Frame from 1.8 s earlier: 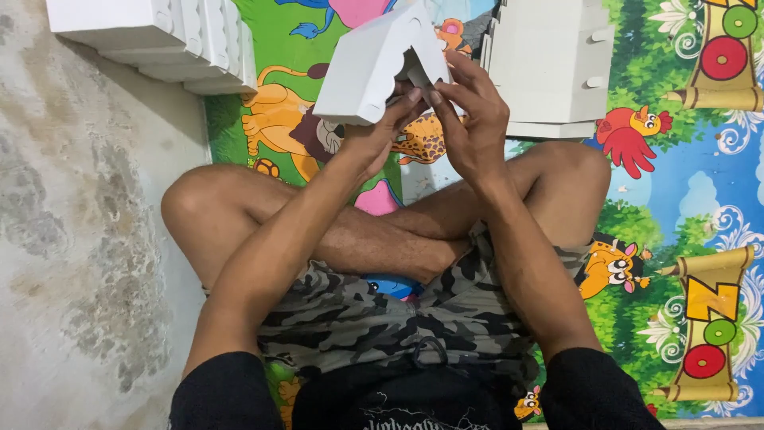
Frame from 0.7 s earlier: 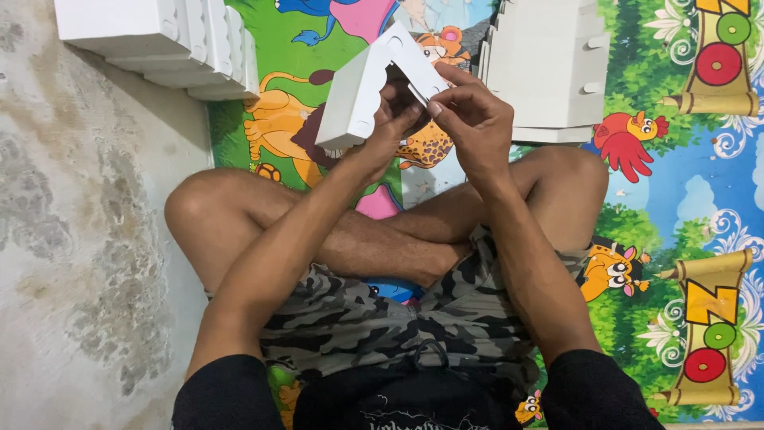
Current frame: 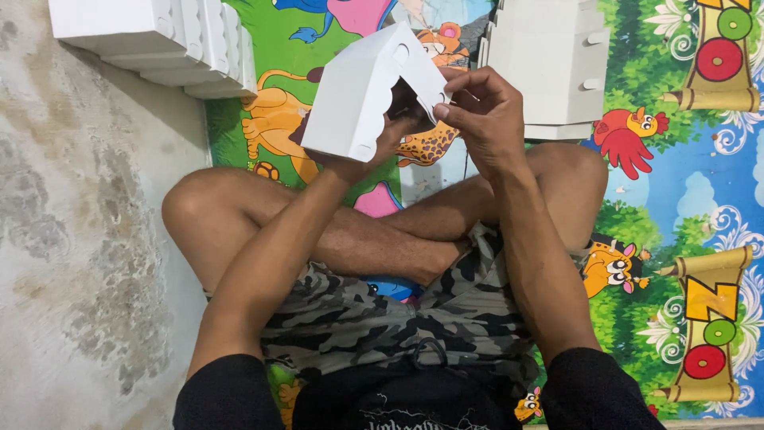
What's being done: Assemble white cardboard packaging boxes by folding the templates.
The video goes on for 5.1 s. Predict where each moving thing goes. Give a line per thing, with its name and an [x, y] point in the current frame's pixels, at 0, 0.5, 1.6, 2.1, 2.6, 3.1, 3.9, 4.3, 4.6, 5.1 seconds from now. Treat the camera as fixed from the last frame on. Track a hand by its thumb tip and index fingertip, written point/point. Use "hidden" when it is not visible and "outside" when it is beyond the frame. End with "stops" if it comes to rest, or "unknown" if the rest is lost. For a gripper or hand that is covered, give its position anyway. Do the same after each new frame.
white cardboard box with scalloped lid: [375, 91] [381, 71] [436, 101] [411, 77] [387, 77] [384, 91] [394, 94] [388, 76] [388, 72] [389, 81]
left hand: [431, 110]/[431, 80] [434, 106]/[448, 88] [394, 90]/[394, 91] [430, 148]/[429, 101] [410, 103]/[399, 110] [417, 107]/[408, 102] [420, 102]/[419, 91] [432, 103]/[426, 92] [418, 97]/[412, 122] [428, 93]/[425, 92]
right hand: [434, 111]/[451, 91] [434, 99]/[460, 63] [490, 70]/[489, 74] [447, 88]/[441, 78] [434, 100]/[431, 85] [434, 100]/[428, 98] [433, 105]/[427, 98] [436, 97]/[433, 93] [436, 95]/[431, 85] [435, 97]/[435, 90]

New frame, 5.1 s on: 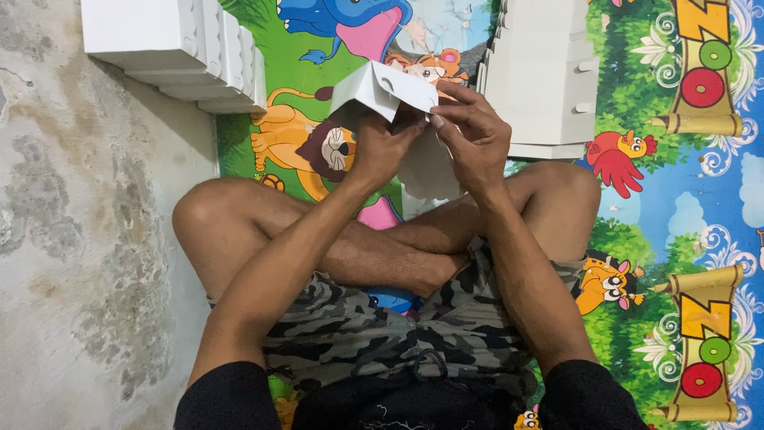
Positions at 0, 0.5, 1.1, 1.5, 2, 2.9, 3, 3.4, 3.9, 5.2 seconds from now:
white cardboard box with scalloped lid: [392, 102] [395, 103] [412, 98] [415, 114] [421, 100] [416, 121] [416, 118] [414, 115] [410, 119] [404, 128]
left hand: [428, 113]/[425, 113] [420, 129]/[422, 105] [420, 100]/[416, 124] [426, 155]/[420, 151] [427, 114]/[429, 114] [431, 120]/[431, 122] [428, 118]/[430, 120] [431, 122]/[430, 125] [428, 122]/[425, 116] [439, 123]/[440, 122]
right hand: [435, 117]/[434, 111] [435, 124]/[438, 121] [432, 123]/[457, 98] [419, 136]/[448, 91] [433, 119]/[445, 107] [443, 112]/[445, 115] [447, 111]/[449, 113] [439, 117]/[440, 118] [437, 118]/[439, 115] [429, 139]/[452, 115]

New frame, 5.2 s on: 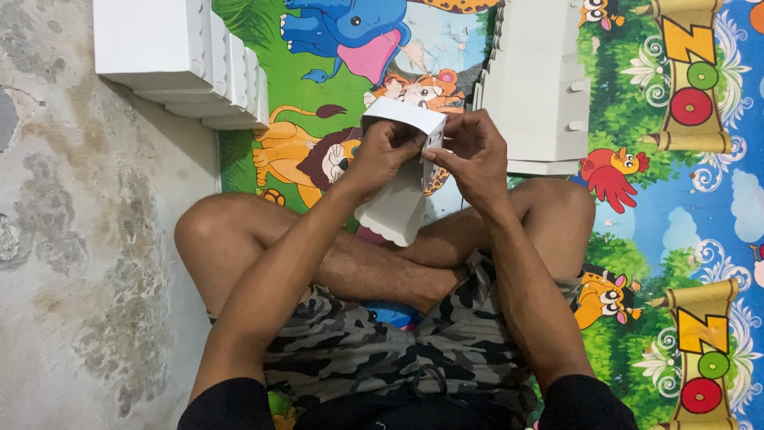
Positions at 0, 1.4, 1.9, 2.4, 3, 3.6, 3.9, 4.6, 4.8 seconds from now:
white cardboard box with scalloped lid: [402, 141] [393, 107] [394, 72] [444, 117] [422, 100] [429, 109] [428, 106] [440, 124] [440, 124]
left hand: [436, 137]/[438, 136] [434, 154]/[437, 159] [403, 116]/[385, 100] [416, 128]/[408, 92] [413, 105]/[404, 120] [421, 112]/[411, 134] [417, 109]/[410, 135] [433, 127]/[423, 147] [435, 123]/[423, 152]
right hand: [426, 152]/[449, 129] [459, 114]/[475, 82] [468, 122]/[475, 90] [467, 135]/[458, 134] [450, 141]/[451, 132] [444, 157]/[447, 150] [449, 157]/[450, 153] [464, 129]/[456, 128] [463, 130]/[453, 134]

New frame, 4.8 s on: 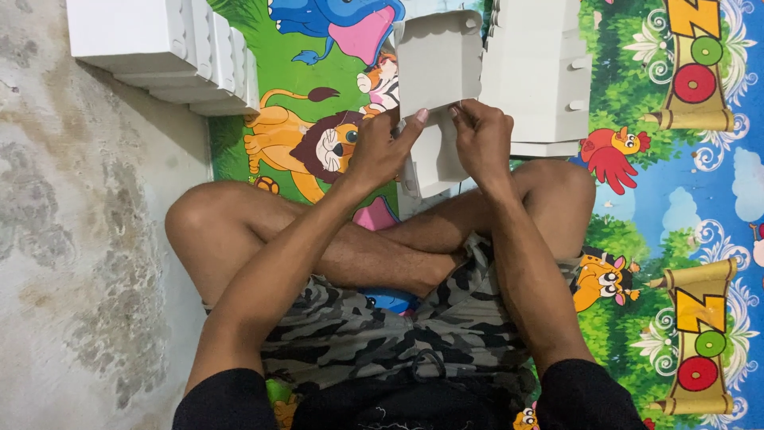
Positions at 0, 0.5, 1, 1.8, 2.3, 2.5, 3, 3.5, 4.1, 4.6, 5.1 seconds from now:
white cardboard box with scalloped lid: [436, 105] [439, 106] [437, 109] [442, 104] [438, 104] [441, 103] [441, 95] [421, 102] [425, 99] [428, 93] [442, 88]
left hand: [430, 104]/[418, 135] [422, 110]/[416, 122] [410, 111]/[411, 133] [420, 117]/[416, 137] [419, 109]/[417, 123] [421, 117]/[417, 129] [418, 113]/[411, 105] [384, 118]/[388, 134] [392, 118]/[393, 139] [387, 117]/[390, 143] [405, 149]/[401, 158]
right hand: [461, 111]/[450, 116] [463, 115]/[451, 126] [459, 124]/[455, 123] [459, 117]/[457, 108] [464, 112]/[453, 121] [466, 106]/[456, 119] [469, 112]/[459, 118] [467, 123]/[460, 120] [473, 118]/[465, 117] [472, 113]/[464, 115] [489, 111]/[482, 106]

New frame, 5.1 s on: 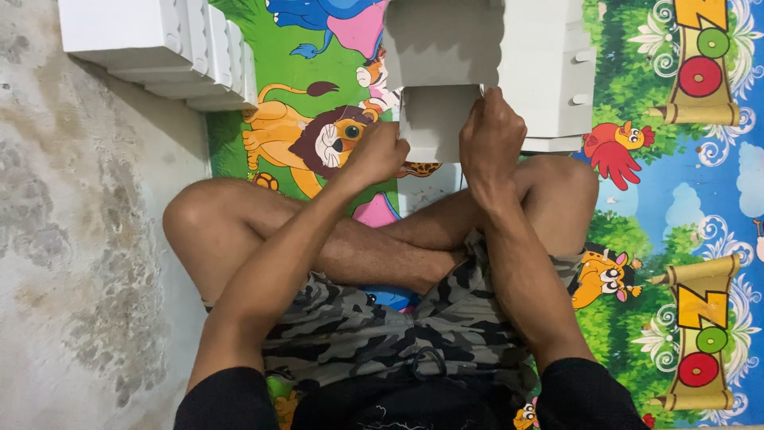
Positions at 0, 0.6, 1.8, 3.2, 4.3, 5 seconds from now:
white cardboard box with scalloped lid: [442, 81] [422, 66] [431, 65] [430, 73] [416, 121] [411, 124]
left hand: [405, 144]/[401, 153] [382, 115]/[378, 128] [418, 107]/[394, 56] [412, 110]/[401, 71] [394, 84]/[385, 72] [375, 74]/[377, 61]
right hand: [489, 105]/[482, 100] [461, 125]/[460, 65] [463, 124]/[449, 115] [434, 110]/[444, 87] [455, 101]/[462, 96] [442, 109]/[451, 105]

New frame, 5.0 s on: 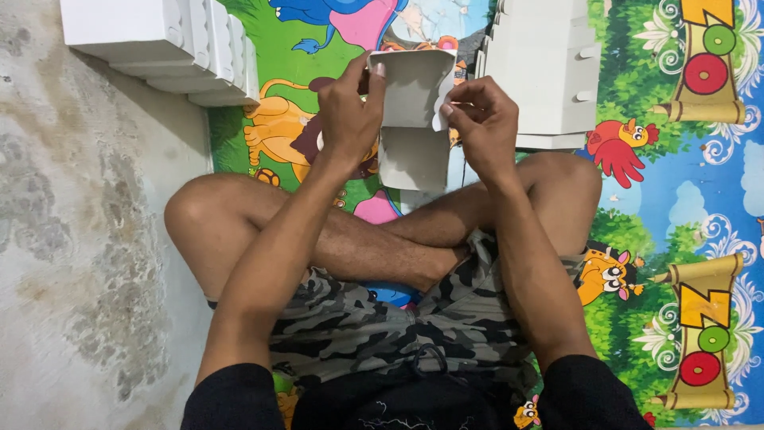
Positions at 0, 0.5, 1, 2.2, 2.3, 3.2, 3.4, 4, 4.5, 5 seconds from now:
white cardboard box with scalloped lid: [413, 119] [410, 126] [424, 135] [471, 82] [466, 83] [425, 78] [408, 87] [389, 86] [420, 70] [408, 77]
left hand: [377, 68]/[379, 55] [367, 72]/[370, 75] [391, 92]/[393, 88] [408, 97]/[419, 55] [402, 94]/[412, 53] [399, 79]/[393, 48] [398, 76]/[389, 47] [381, 64]/[355, 58] [444, 122]/[396, 29] [430, 103]/[395, 48]
right hand: [445, 104]/[454, 100] [447, 93]/[460, 70] [477, 90]/[471, 81] [533, 90]/[549, 68] [525, 90]/[540, 68] [472, 94]/[487, 67] [446, 108]/[449, 85] [419, 142]/[408, 99] [449, 103]/[451, 77] [435, 113]/[442, 85]

